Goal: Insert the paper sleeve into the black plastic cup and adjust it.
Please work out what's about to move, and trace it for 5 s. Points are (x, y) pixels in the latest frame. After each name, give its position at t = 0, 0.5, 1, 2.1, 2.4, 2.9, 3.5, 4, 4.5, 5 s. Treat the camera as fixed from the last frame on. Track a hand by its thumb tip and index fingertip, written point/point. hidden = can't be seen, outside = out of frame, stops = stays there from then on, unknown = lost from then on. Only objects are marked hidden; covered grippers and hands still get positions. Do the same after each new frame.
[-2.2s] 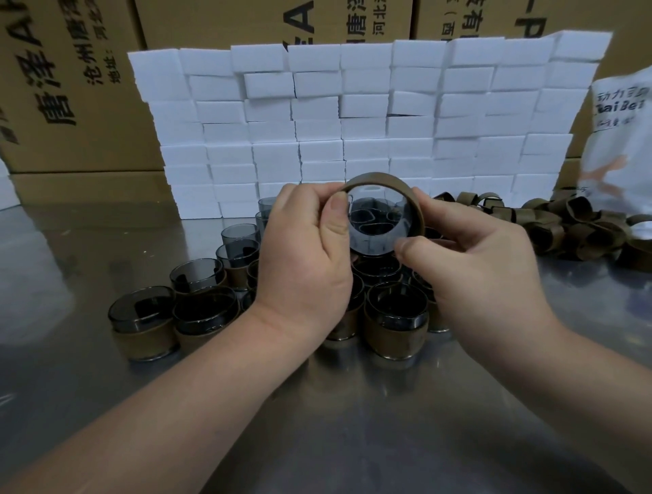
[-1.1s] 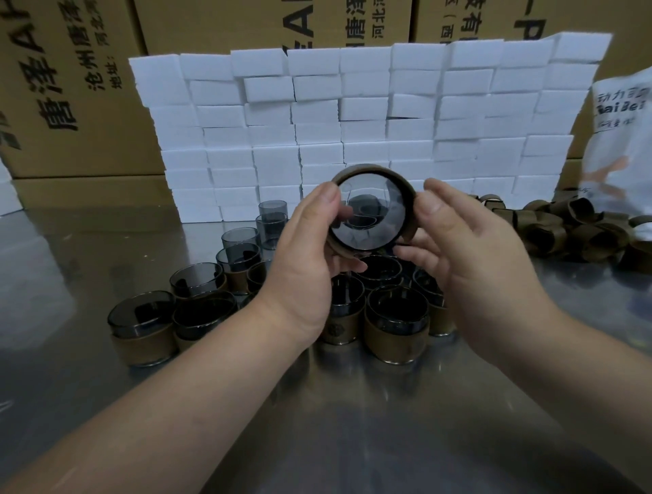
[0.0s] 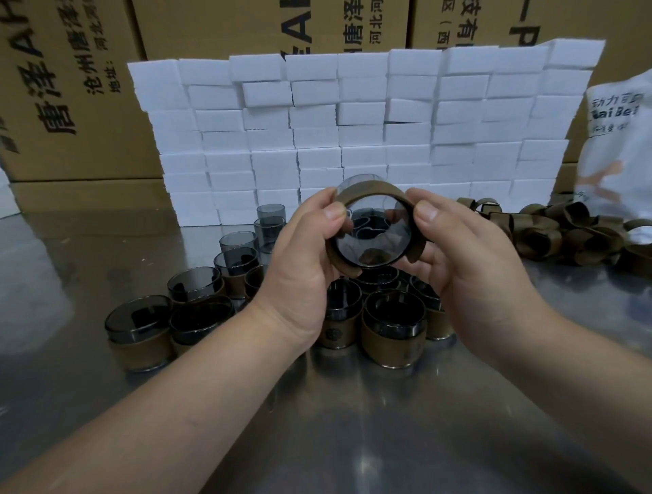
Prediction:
smoky black plastic cup: (373, 222) (371, 224) (370, 228) (366, 232) (365, 233) (363, 234) (361, 231) (363, 228) (373, 226) (371, 234)
brown paper sleeve: (373, 189) (370, 191) (369, 196) (364, 200) (364, 200) (362, 202) (360, 208) (362, 210) (374, 230) (370, 239)
left hand: (344, 212)/(371, 194) (346, 209)/(372, 193) (342, 214)/(371, 195) (341, 217)/(368, 192) (339, 216)/(366, 190) (335, 218)/(358, 189) (336, 226)/(356, 187) (347, 213)/(358, 190) (355, 200)/(374, 195) (390, 233)/(373, 197)
right hand: (408, 211)/(392, 188) (411, 212)/(398, 187) (410, 215)/(399, 185) (403, 226)/(395, 176) (403, 226)/(396, 174) (401, 231)/(393, 176) (402, 237)/(399, 181) (394, 235)/(383, 189) (388, 242)/(387, 171) (391, 244)/(381, 172)

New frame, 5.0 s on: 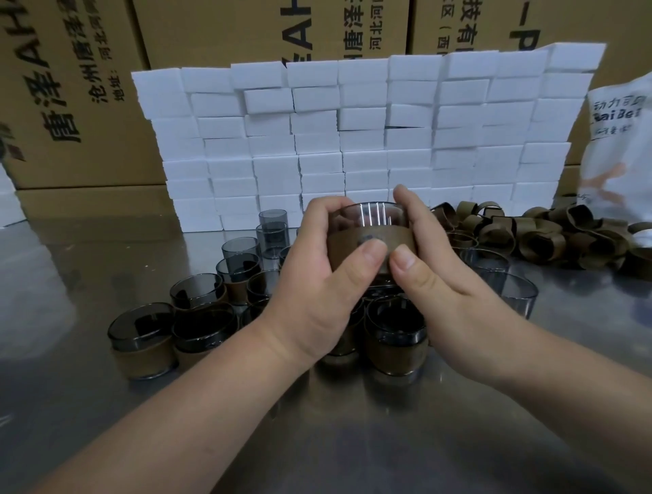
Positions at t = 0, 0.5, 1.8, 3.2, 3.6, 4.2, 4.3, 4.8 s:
smoky black plastic cup: (371, 242) (367, 249) (383, 219) (287, 230) (280, 250) stops
brown paper sleeve: (371, 247) (369, 255) (384, 224) (290, 236) (282, 258) (275, 261) stops
left hand: (390, 242)/(373, 205) (381, 249)/(361, 242) (393, 212)/(381, 214) (290, 222)/(272, 229) (288, 240)/(265, 250) (248, 235)/(238, 243) (248, 238)/(235, 246) (250, 234)/(243, 247)
right hand: (391, 253)/(381, 180) (387, 256)/(364, 209) (400, 229)/(387, 178) (433, 183)/(430, 167) (444, 188)/(438, 184) (508, 191)/(499, 173) (521, 208)/(510, 188) (527, 273)/(523, 242)

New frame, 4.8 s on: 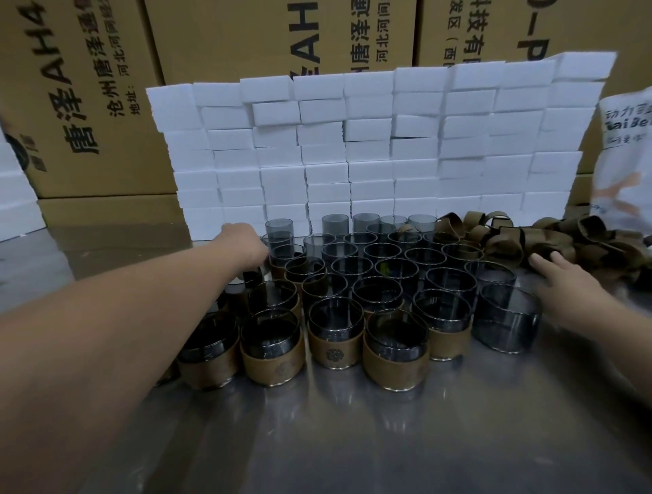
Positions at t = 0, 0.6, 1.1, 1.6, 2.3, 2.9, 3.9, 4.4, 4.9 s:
smoky black plastic cup: (253, 260) (359, 220) (355, 253) (357, 253) (358, 255) (357, 253) (359, 223) (377, 230) (402, 220)
brown paper sleeve: hidden hidden hidden hidden (504, 240) (541, 235) (403, 241) (408, 241) (420, 227)
left hand: (255, 244)/(248, 257) (369, 228)/(366, 253) (351, 232)/(353, 273) (351, 231)/(351, 274) (352, 229)/(349, 274) (349, 229)/(346, 276) (310, 203)/(339, 226) (330, 189)/(351, 212) (406, 240)/(372, 179)
right hand: (536, 286)/(532, 254) (518, 299)/(530, 249) (498, 275)/(501, 219) (492, 261)/(472, 224) (496, 261)/(487, 232) (552, 229)/(554, 221) (385, 246)/(390, 168) (399, 252)/(377, 200) (401, 244)/(383, 209)

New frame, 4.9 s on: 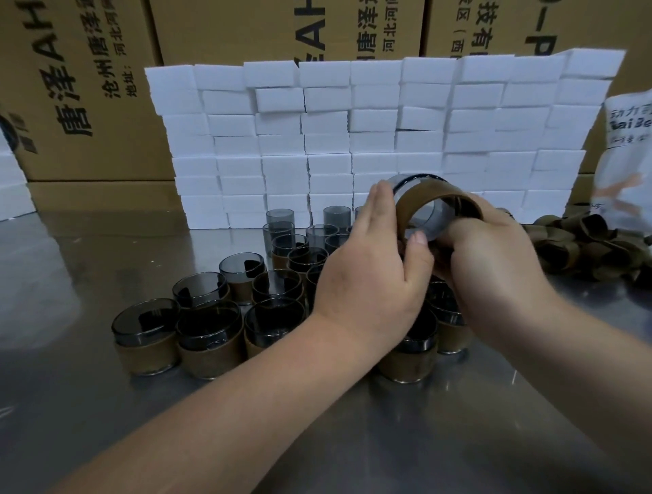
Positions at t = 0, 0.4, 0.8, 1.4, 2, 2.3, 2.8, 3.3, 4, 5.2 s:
smoky black plastic cup: (418, 209) (407, 211) (404, 208) (403, 203) (410, 202) (413, 204) (414, 197) (389, 209) (396, 210) (390, 221)
brown paper sleeve: (436, 216) (410, 207) (405, 207) (404, 206) (412, 200) (415, 202) (417, 196) (393, 206) (397, 220) (391, 228)
left hand: (422, 229)/(387, 166) (379, 212)/(377, 179) (370, 207)/(385, 181) (371, 194)/(371, 184) (378, 192)/(384, 186) (375, 192)/(379, 191) (395, 177)/(374, 177) (361, 154)/(397, 185) (372, 166)/(395, 183) (369, 178)/(365, 220)
right hand: (415, 234)/(398, 197) (393, 245)/(385, 209) (382, 252)/(413, 177) (416, 252)/(408, 173) (429, 245)/(410, 179) (429, 243)/(410, 179) (430, 230)/(416, 167) (400, 243)/(395, 167) (408, 257)/(402, 172) (396, 256)/(388, 201)

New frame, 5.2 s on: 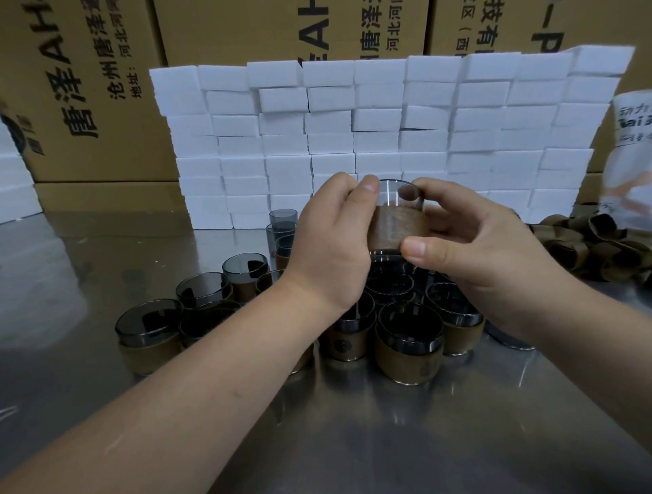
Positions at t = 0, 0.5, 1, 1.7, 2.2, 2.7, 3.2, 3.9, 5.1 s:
smoky black plastic cup: (394, 221) (393, 227) (395, 230) (395, 232) (406, 207) (281, 189) (270, 231) (271, 243) (270, 266)
brown paper sleeve: (395, 228) (393, 232) (397, 231) (397, 233) (407, 212) (294, 196) (282, 237) (281, 250) hidden
left hand: (373, 178)/(369, 220) (383, 175)/(362, 217) (383, 174)/(364, 216) (381, 176)/(366, 225) (406, 201)/(405, 185) (292, 197)/(273, 218) (267, 236)/(260, 249) (254, 246)/(252, 253) (352, 260)/(356, 237)
right hand: (401, 257)/(393, 200) (402, 256)/(390, 206) (404, 253)/(391, 209) (400, 252)/(385, 214) (411, 241)/(414, 184) (425, 202)/(425, 179) (433, 209)/(419, 203) (520, 217)/(519, 214) (530, 301)/(530, 251)

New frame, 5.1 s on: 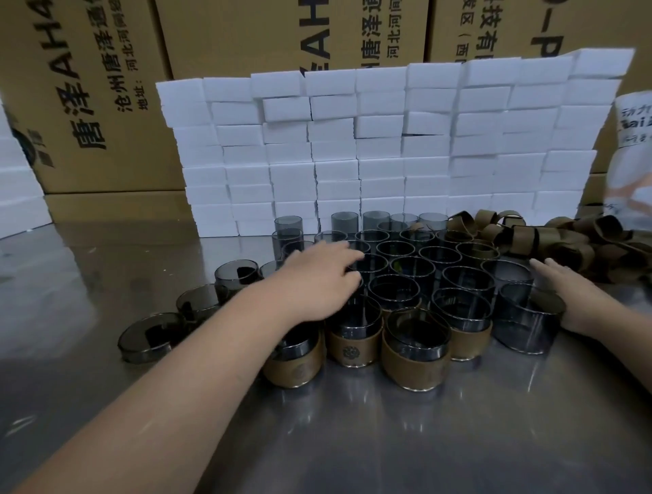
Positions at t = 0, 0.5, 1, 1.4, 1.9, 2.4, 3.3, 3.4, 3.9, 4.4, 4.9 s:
smoky black plastic cup: hidden (345, 285) (345, 284) (353, 266) (361, 234) (367, 224) (382, 216) (391, 221) (397, 223) (403, 220) (393, 211)
brown paper sleeve: hidden hidden (577, 246) (565, 250) (565, 235) (517, 158) (434, 232) (434, 230) (431, 227) (426, 223) (401, 234)
left hand: (358, 266)/(361, 243) (383, 273)/(367, 287) (384, 272)/(358, 301) (373, 260)/(382, 262) (352, 234)/(372, 240) (384, 216)/(355, 193) (375, 216)/(365, 170) (382, 224)/(375, 176) (438, 255)/(355, 175) (428, 249)/(359, 176) (368, 235)/(354, 175)
right hand: (536, 304)/(535, 253) (520, 302)/(518, 269) (555, 268)/(567, 232) (562, 270)/(560, 250) (565, 237)/(580, 234) (512, 161)/(479, 169) (420, 235)/(412, 218) (418, 240)/(384, 225) (428, 245)/(402, 219) (414, 239)/(397, 252) (395, 246)/(371, 216)

